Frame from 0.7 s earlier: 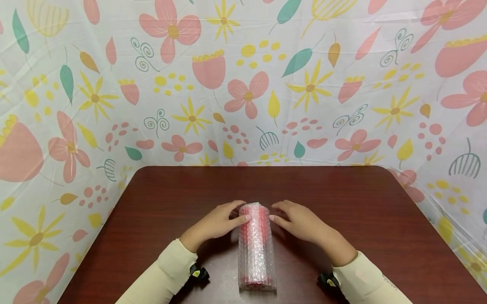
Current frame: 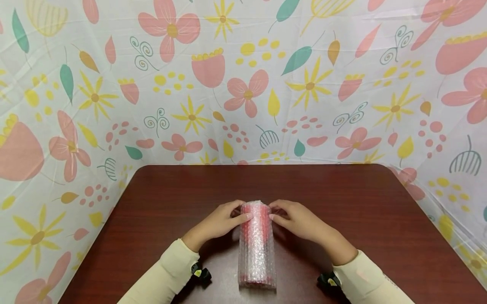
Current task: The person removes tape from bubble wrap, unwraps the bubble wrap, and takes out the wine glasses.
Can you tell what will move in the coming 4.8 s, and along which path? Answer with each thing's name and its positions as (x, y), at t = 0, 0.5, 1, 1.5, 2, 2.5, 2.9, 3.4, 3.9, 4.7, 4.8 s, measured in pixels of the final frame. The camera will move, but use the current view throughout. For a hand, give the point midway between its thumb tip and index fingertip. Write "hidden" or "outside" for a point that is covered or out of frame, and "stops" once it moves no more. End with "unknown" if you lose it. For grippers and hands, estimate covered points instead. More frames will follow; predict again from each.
bubble-wrapped red wine glass bundle: (256, 245) (254, 236) (252, 225) (252, 216) (252, 213) (251, 211) (251, 211) (248, 212) (248, 212) (244, 210) (244, 210)
left hand: (259, 212) (257, 202) (255, 191) (255, 183) (255, 183) (253, 183) (253, 182) (252, 183) (253, 182) (249, 181) (249, 181)
right hand: (276, 213) (276, 206) (276, 196) (277, 187) (280, 182) stops

